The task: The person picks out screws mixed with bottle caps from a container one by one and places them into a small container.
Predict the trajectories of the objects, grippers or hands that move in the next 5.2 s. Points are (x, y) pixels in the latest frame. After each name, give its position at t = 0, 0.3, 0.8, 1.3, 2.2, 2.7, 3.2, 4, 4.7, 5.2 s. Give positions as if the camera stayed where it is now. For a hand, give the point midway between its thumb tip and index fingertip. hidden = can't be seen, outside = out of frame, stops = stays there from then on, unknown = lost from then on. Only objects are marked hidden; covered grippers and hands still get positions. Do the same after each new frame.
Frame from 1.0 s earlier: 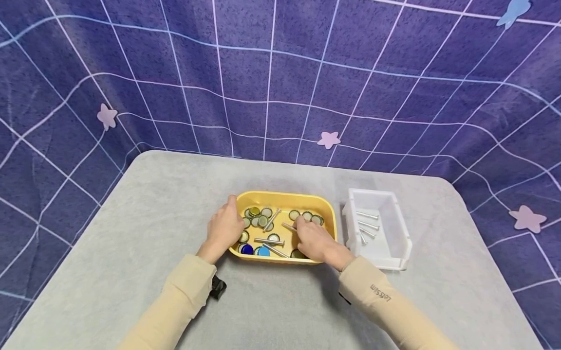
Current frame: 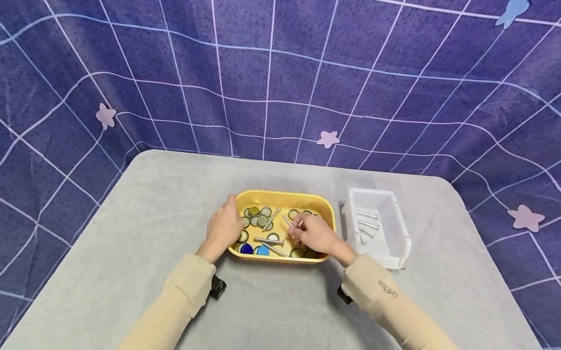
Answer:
long silver screw: (288, 222) (291, 220) (299, 214) (318, 201) (366, 192) (382, 203) (360, 218) stops
right hand: (284, 231) (285, 228) (294, 220) (313, 206) (360, 196) (374, 208) (373, 202) (295, 207) (260, 243) (273, 241)

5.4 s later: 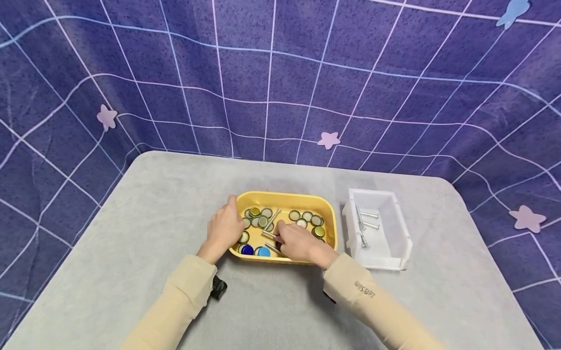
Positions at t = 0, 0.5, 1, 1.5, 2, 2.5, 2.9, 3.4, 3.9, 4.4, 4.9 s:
long silver screw: (273, 236) (273, 233) (278, 230) (287, 223) (301, 212) (323, 200) (346, 193) (367, 196) (380, 202) (368, 212) (366, 210)
right hand: (273, 241) (272, 238) (272, 238) (281, 229) (294, 217) (316, 204) (338, 196) (359, 199) (371, 205) (370, 208) (366, 200)

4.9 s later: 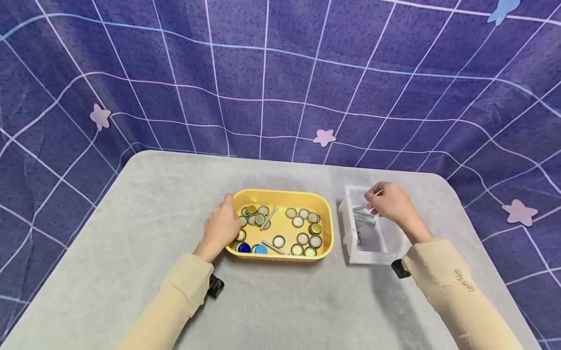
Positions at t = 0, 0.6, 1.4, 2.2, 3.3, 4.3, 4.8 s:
long silver screw: (274, 248) (274, 248) (274, 248) (273, 249) (273, 237) (301, 203) (336, 192)
right hand: (362, 197) (326, 198) (273, 242) (274, 251) (269, 243) (296, 211) (331, 199)

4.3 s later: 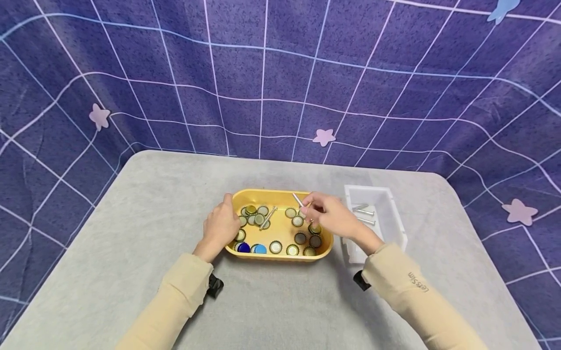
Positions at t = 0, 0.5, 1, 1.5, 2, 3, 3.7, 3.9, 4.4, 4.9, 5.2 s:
long silver screw: (301, 203) (336, 191) (361, 189) (376, 191) (373, 210) (365, 221) stops
long silver screw: (268, 218) (268, 218) (268, 218) (268, 218) (268, 218) (268, 218) (268, 218) (268, 218) (269, 223) (274, 229) (276, 228)
right hand: (296, 211) (330, 199) (353, 194) (370, 197) (370, 216) (321, 192) (276, 217) (269, 220) (266, 223) (271, 228) (272, 231)

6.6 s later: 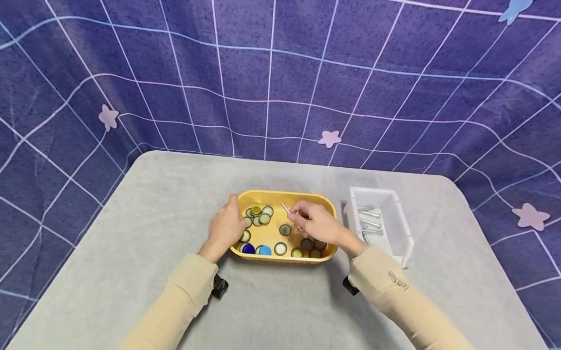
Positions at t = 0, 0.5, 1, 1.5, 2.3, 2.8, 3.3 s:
long silver screw: (290, 214) (303, 202) (339, 188) (368, 191) (376, 219) stops
right hand: (282, 218) (297, 205) (330, 192) (362, 194) (380, 205) (374, 204) (367, 198)

